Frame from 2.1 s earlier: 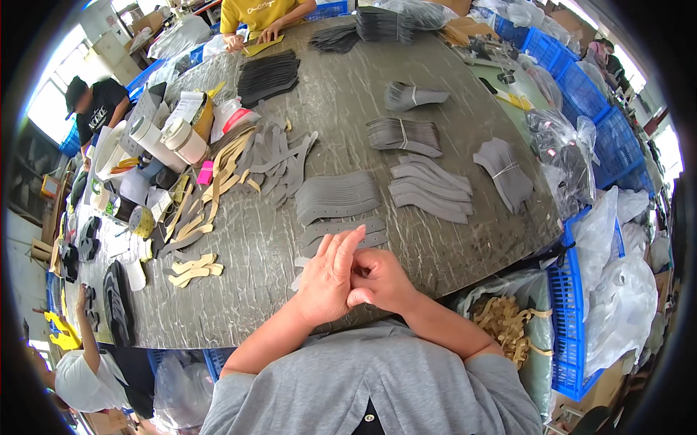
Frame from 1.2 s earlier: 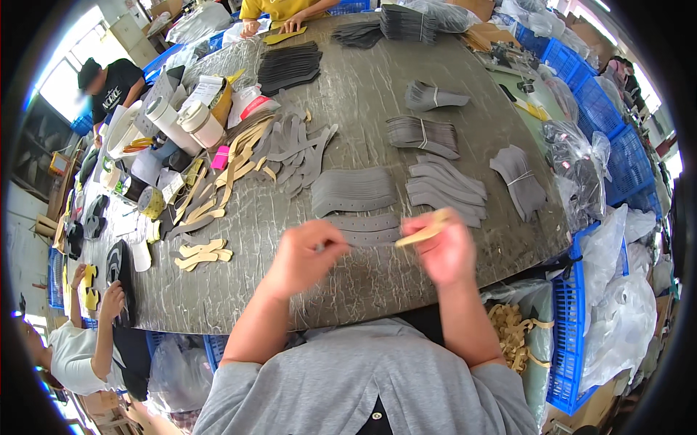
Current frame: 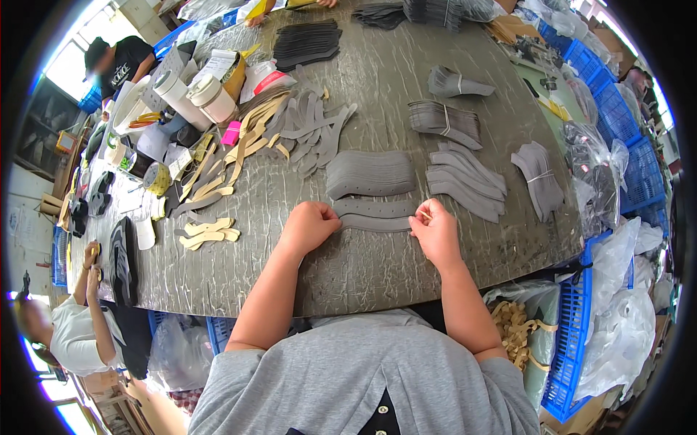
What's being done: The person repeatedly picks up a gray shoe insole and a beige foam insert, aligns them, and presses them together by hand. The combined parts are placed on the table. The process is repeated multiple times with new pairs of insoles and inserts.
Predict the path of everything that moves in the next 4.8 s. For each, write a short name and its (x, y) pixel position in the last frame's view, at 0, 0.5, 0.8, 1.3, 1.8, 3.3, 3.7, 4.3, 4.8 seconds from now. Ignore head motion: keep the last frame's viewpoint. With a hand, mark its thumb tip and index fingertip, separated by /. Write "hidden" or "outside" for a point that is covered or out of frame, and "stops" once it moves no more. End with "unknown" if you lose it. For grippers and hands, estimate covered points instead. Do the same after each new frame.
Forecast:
beige backing paper: (423, 217) (416, 222) (422, 228) hidden hidden (434, 224) (423, 219) (421, 217) (434, 234)
left hand: (336, 224)/(330, 223) (337, 225)/(331, 222) (338, 229)/(336, 229) (389, 249)/(378, 197) (406, 301)/(400, 207) (335, 210)/(331, 213) stops
right hand: (411, 218)/(417, 217) (411, 219)/(421, 217) (410, 227)/(413, 218) (429, 227)/(429, 220) (377, 262)/(372, 256) (418, 207)/(420, 203) (410, 208)/(414, 203) (408, 209)/(414, 204) (415, 208)/(418, 203)

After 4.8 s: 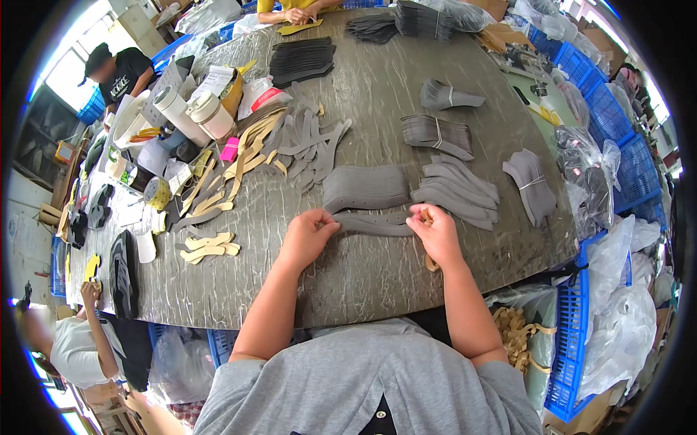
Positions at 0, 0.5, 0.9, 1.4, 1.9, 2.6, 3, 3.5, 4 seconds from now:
gray curved strip: hidden hidden hidden hidden hidden hidden (378, 295) (418, 254) (398, 255)
beige backing paper: (429, 245) hidden hidden hidden (390, 262) (394, 260) (401, 289) (463, 270) hidden
left hand: (334, 226)/(331, 225) (391, 263)/(377, 206) (404, 313)/(389, 212) (395, 315)/(390, 213) (380, 313)/(385, 210) (353, 307)/(379, 208) (383, 271)/(385, 262) (389, 250)/(384, 245) (358, 260)/(353, 260)
right hand: (410, 220)/(413, 215) (438, 229)/(437, 227) (372, 266)/(370, 266) (370, 269)/(365, 265) (372, 267)/(370, 268) (373, 265)/(373, 269) (408, 252)/(390, 244) (481, 252)/(472, 246) (511, 310)/(513, 310)

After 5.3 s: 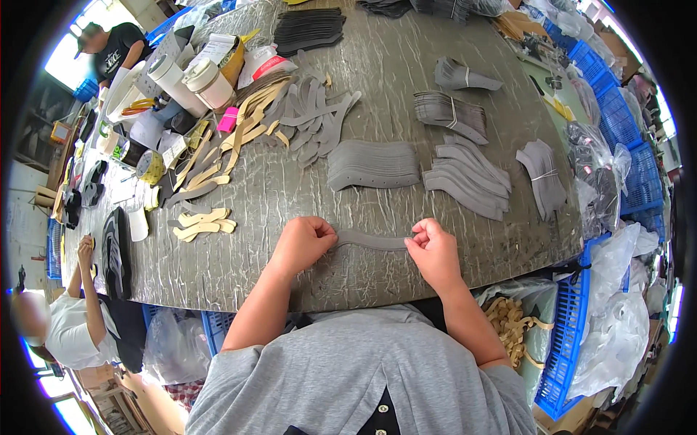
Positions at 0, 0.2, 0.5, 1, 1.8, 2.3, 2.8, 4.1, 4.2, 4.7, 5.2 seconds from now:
bunch of beige-backed strips: (204, 224) (204, 224) (204, 224) (204, 224) (204, 224) (204, 224) (213, 222) (255, 239) (255, 238) (245, 237) (272, 252)
fanned stack of gray pieces: (374, 164) (374, 164) (374, 164) (374, 164) (388, 175) (365, 206) (357, 209) stops
left hand: (333, 238)/(328, 237) (334, 238)/(329, 237) (334, 238)/(330, 234) (334, 231)/(332, 223) (395, 202)/(392, 158) (340, 215)/(329, 186) (206, 235)/(198, 217) (253, 251)/(247, 238) (251, 250)/(247, 239) (246, 241)/(244, 223) (254, 232)/(253, 223)
right hand: (408, 241)/(415, 230) (407, 241)/(415, 231) (416, 242)/(424, 235) (395, 246)/(399, 229) (463, 193)/(467, 171) (476, 188)/(486, 173) (485, 185)/(489, 181) (279, 223)/(279, 219) (280, 224)/(276, 219) (271, 235)/(263, 228) (282, 237)/(274, 246)

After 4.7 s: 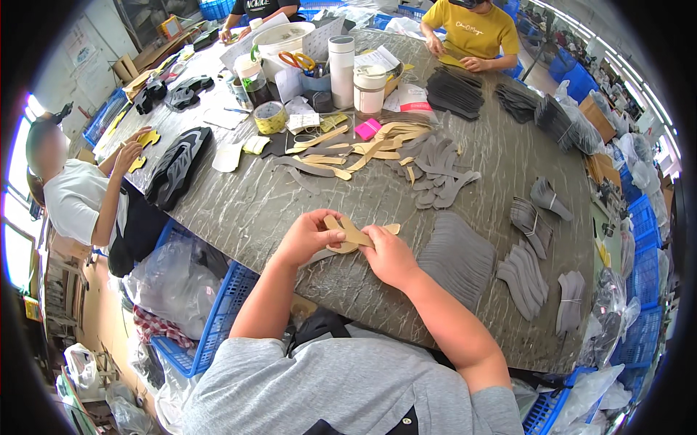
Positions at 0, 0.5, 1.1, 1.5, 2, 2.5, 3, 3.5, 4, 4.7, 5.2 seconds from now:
bunch of beige-backed strips: (351, 234) (374, 260) (367, 251) (378, 260) (363, 256) (344, 280) (345, 271) (345, 292) (346, 273) (334, 283) (335, 272)
pair of gray beige-backed strips: (305, 170) (305, 170) (305, 170) (305, 170) (305, 170) (305, 170) (305, 170) (305, 170) (305, 170) (301, 172) (339, 237)
left hand: (344, 238)/(347, 222) (362, 234)/(363, 227) (366, 237)/(362, 227) (362, 243)/(364, 238) (332, 240)/(332, 229) (331, 247)/(336, 240) (324, 260)/(335, 251) (330, 262)/(333, 256) (317, 268)/(312, 263) (281, 168)/(275, 158) (316, 245)/(313, 241)
right hand: (365, 245)/(360, 235) (378, 252)/(365, 255) (377, 255)/(377, 253) (381, 254)/(363, 265) (363, 277)/(369, 274) (361, 282)/(364, 279) (363, 281)/(362, 273) (365, 295)/(362, 286) (366, 285)/(363, 276) (355, 290)/(346, 279) (353, 278)/(350, 269)

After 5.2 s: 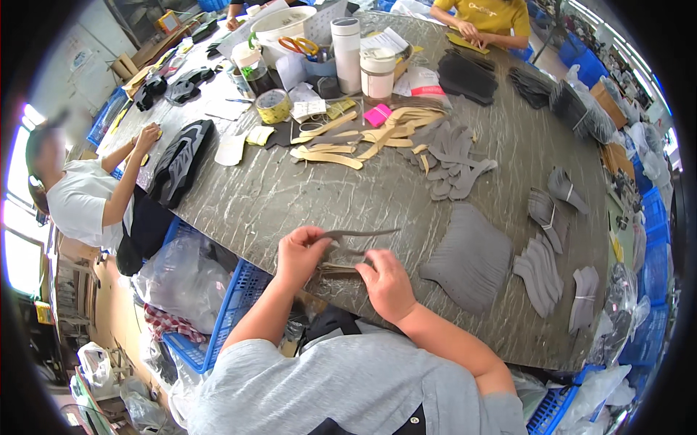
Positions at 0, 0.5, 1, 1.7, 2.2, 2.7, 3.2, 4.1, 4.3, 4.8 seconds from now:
gray curved strip: hidden hidden hidden hidden hidden hidden hidden (465, 309) (438, 301) (447, 306)
beige backing paper strip: hidden hidden hidden hidden hidden hidden hidden (495, 313) (512, 352) hidden
bunch of beige-backed strips: (346, 270) (351, 268) (342, 276) (350, 264) (363, 237) (425, 280) (412, 291) (360, 304) (349, 306) hidden
fanned stack of gray pieces: (468, 258) (468, 258) (468, 258) (468, 258) (468, 258) (477, 263) (499, 270) stops
pair of gray beige-backed strips: (351, 236) (339, 226) hidden hidden hidden hidden hidden hidden hidden hidden
left hand: (327, 239)/(323, 235) (318, 243)/(315, 242) (322, 248)/(324, 241) (336, 270)/(341, 242) (345, 218)/(342, 206) (434, 222)/(442, 230) (459, 348)/(485, 280) (447, 296)/(448, 293) (404, 276)/(400, 277) (417, 285)/(410, 283)
right hand: (365, 274)/(362, 265) (368, 270)/(369, 264) (363, 281)/(356, 268) (366, 267)/(361, 250) (378, 256)/(377, 238) (433, 304)/(454, 267) (448, 311)/(445, 307) (515, 307)/(517, 311) (537, 325)/(540, 321) (473, 321)/(480, 320)

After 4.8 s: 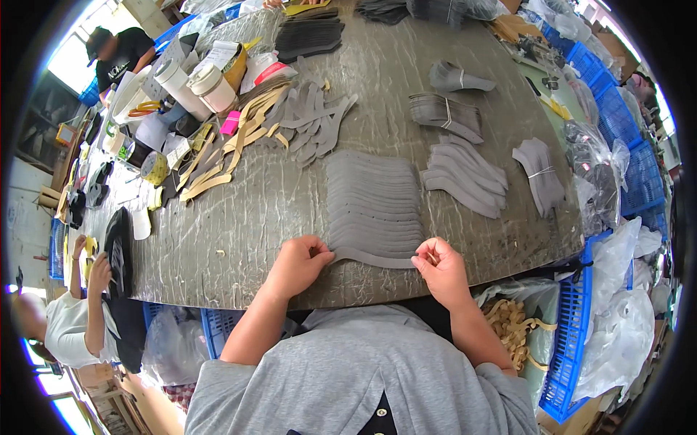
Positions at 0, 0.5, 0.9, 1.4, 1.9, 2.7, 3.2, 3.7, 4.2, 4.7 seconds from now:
gray curved strip: hidden hidden hidden hidden hidden hidden (382, 276) (369, 248) (376, 246) (374, 245)
beige backing paper strip: hidden hidden hidden hidden hidden hidden (380, 262) (455, 282) (428, 258) (423, 245)
left hand: (330, 255)/(324, 256) (335, 252)/(329, 252) (336, 250)/(329, 249) (336, 251)/(328, 249) (333, 251)/(329, 249) (394, 299)/(386, 215) (355, 240)/(363, 222) (319, 249)/(315, 250) (336, 251)/(331, 251) (336, 249)/(330, 249)
right hand: (413, 261)/(419, 256) (414, 253)/(421, 247) (415, 252)/(421, 246) (412, 246)/(421, 241) (394, 250)/(408, 237) (364, 261)/(363, 260) (392, 245)/(384, 244) (441, 242)/(445, 223) (413, 243)/(421, 237) (411, 241)/(422, 236)

